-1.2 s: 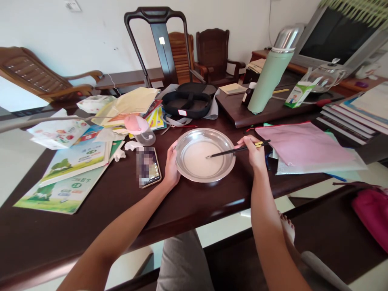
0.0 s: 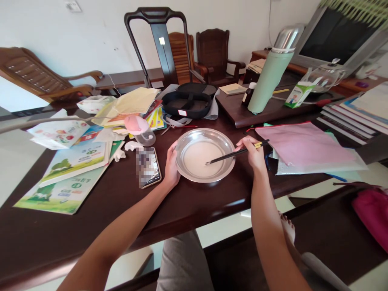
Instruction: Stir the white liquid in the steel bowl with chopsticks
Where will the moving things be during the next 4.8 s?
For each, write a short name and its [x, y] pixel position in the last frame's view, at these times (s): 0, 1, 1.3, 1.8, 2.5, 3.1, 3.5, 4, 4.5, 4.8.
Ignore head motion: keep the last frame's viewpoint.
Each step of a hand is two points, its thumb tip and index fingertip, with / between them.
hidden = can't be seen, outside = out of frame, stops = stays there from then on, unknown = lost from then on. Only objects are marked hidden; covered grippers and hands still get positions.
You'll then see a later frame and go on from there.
pair of black chopsticks with gold bands: [238, 152] [234, 149] [229, 151] [236, 150] [229, 152] [237, 153] [237, 153] [229, 152] [235, 149] [231, 150]
right hand: [241, 137]/[236, 146] [238, 137]/[234, 146] [233, 141]/[231, 149] [240, 137]/[235, 145] [234, 141]/[230, 149] [242, 137]/[236, 146] [240, 137]/[235, 146] [234, 141]/[230, 148] [240, 136]/[235, 145] [235, 140]/[231, 148]

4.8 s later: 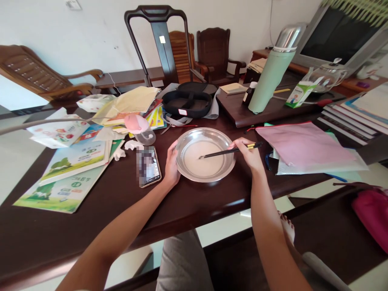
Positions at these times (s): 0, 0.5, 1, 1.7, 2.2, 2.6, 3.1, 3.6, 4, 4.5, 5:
pair of black chopsticks with gold bands: [231, 150] [238, 150] [234, 155] [238, 152] [230, 154] [231, 153] [237, 150] [236, 153] [232, 155] [231, 151] [240, 150]
right hand: [235, 140]/[231, 148] [242, 135]/[236, 145] [238, 139]/[233, 148] [242, 136]/[236, 146] [235, 141]/[231, 148] [235, 141]/[231, 148] [240, 137]/[236, 145] [239, 137]/[235, 146] [236, 140]/[232, 148] [236, 140]/[232, 147] [243, 135]/[238, 145]

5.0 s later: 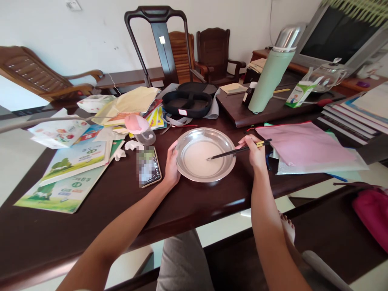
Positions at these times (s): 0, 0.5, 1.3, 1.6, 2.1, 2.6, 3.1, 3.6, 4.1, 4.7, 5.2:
pair of black chopsticks with gold bands: [239, 150] [234, 153] [232, 154] [240, 151] [232, 152] [230, 151] [235, 148] [239, 151] [233, 154] [230, 150] [231, 149]
right hand: [243, 135]/[238, 144] [238, 138]/[234, 147] [237, 139]/[232, 147] [245, 134]/[238, 144] [236, 139]/[232, 147] [235, 140]/[232, 148] [240, 136]/[236, 145] [244, 134]/[238, 144] [239, 137]/[234, 147] stops

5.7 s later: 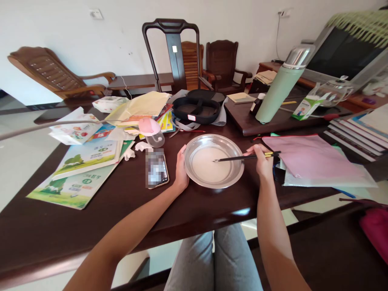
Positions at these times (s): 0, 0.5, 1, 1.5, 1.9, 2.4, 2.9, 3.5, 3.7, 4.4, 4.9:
pair of black chopsticks with gold bands: [247, 157] [250, 158] [249, 157] [243, 162] [248, 160] [247, 159] [238, 160] [239, 156] [246, 150] [239, 155] [247, 153]
right hand: [254, 144]/[247, 152] [257, 143]/[248, 152] [255, 143]/[247, 152] [248, 146]/[243, 156] [254, 144]/[247, 153] [253, 144]/[245, 153] [245, 146]/[238, 154] [247, 146]/[246, 142] [255, 137]/[259, 139] [249, 143]/[249, 142] [257, 137]/[253, 142]

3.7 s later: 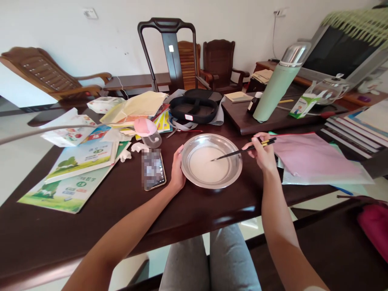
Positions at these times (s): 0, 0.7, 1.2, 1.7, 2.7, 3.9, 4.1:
pair of black chopsticks with gold bands: [244, 150] [237, 155] [244, 152] [245, 157] [243, 156] [240, 150] [236, 155]
right hand: [253, 137]/[256, 138] [247, 142]/[246, 141] [254, 137]/[251, 141] [259, 138]/[251, 147] [251, 142]/[249, 154] [250, 140]/[252, 146] [245, 145]/[246, 149]

